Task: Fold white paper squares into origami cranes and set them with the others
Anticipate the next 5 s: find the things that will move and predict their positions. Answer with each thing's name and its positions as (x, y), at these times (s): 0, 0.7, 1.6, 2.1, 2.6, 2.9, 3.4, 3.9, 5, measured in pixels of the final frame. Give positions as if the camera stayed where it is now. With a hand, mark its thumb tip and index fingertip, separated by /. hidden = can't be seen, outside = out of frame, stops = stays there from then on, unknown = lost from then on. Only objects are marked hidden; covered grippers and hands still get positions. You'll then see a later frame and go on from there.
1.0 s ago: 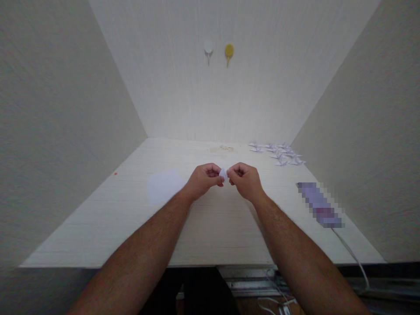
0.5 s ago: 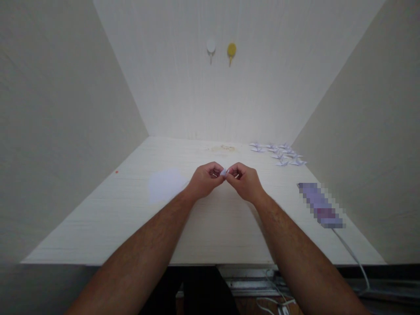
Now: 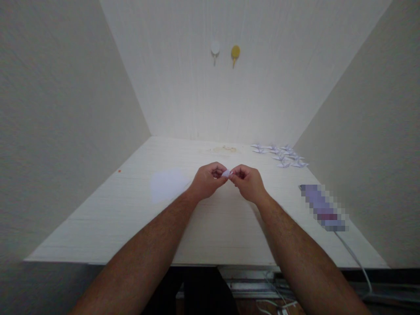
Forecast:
left hand: (230, 178)/(227, 174) (226, 178)/(226, 175) (230, 175)/(225, 173) (231, 174)/(226, 174) (231, 175)/(226, 174) (232, 176)/(227, 176) (231, 178)/(227, 165) (231, 178)/(226, 178) (229, 177)/(224, 180)
right hand: (229, 175)/(231, 177) (229, 174)/(231, 177) (232, 171)/(233, 167) (231, 172)/(232, 167) (234, 171)/(232, 168) (234, 172)/(233, 171) (234, 173)/(233, 176) (231, 175)/(229, 175) (231, 177)/(230, 179)

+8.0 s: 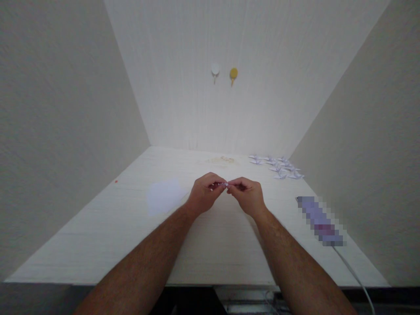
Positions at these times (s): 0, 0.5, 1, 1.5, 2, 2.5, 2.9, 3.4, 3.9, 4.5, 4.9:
white origami crane: (226, 185) (225, 185) (224, 185) (224, 186) (224, 187) (223, 189) (218, 187) (225, 187) (227, 182) (227, 184) (228, 186)
right hand: (227, 186)/(227, 187) (227, 186)/(228, 186) (226, 186)/(228, 188) (225, 186)/(228, 188) (226, 187)/(228, 190) (226, 188)/(227, 192) (227, 188)/(227, 191) (227, 187)/(228, 189) (229, 184)/(232, 179) (229, 184)/(232, 185) (227, 187)/(228, 188)

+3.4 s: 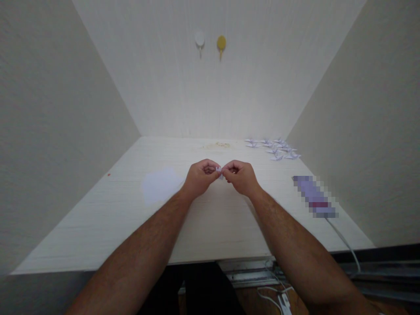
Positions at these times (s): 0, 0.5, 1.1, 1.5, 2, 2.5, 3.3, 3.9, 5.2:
left hand: (224, 173)/(219, 170) (221, 170)/(218, 170) (222, 171)/(221, 169) (223, 171)/(219, 173) (218, 168)/(217, 171) (220, 169)/(219, 172) (217, 174)/(221, 174) (220, 173)/(219, 175) (217, 172)/(211, 175)
right hand: (222, 171)/(223, 173) (224, 168)/(227, 163) (224, 168)/(227, 168) (222, 171)/(224, 172) (225, 171)/(222, 172) (224, 169)/(226, 168) (222, 171)/(224, 176) stops

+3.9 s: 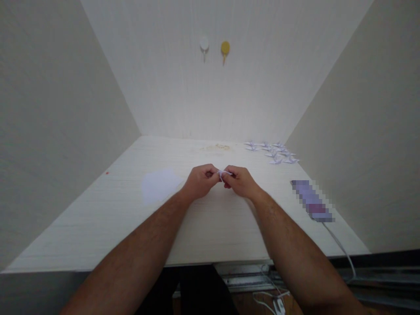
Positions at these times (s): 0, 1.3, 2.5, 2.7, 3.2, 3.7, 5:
left hand: (219, 175)/(219, 177) (217, 174)/(211, 176) stops

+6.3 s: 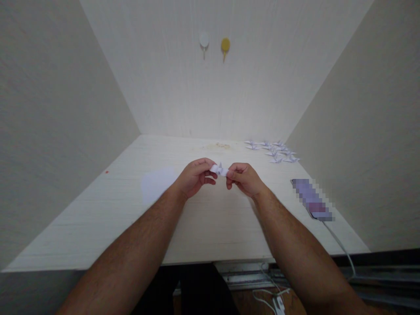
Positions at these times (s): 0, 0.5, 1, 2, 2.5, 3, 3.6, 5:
white origami crane: (220, 170) (219, 170) (221, 176) (220, 164) (221, 164) (247, 153) (253, 151) (251, 151)
left hand: (215, 164)/(214, 168) (216, 168)/(211, 172) (213, 170)/(212, 178) (217, 164)/(215, 168) (216, 163)/(214, 167) (223, 177)/(223, 181) stops
right hand: (227, 174)/(229, 178) (228, 173)/(229, 177) (232, 179)/(231, 183) (226, 165)/(228, 169) (226, 165)/(227, 167) (255, 156)/(253, 157) (259, 152)/(260, 153) (257, 153)/(258, 154)

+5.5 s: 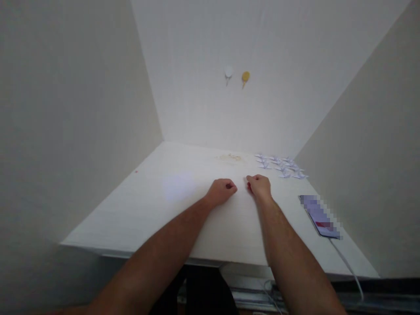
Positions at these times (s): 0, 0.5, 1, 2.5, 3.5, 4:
white paper square: (178, 187) (178, 187) (178, 187) (194, 187) stops
left hand: (235, 188)/(235, 191) (199, 185)/(193, 178) (191, 198)/(175, 181) (190, 195)/(198, 184) stops

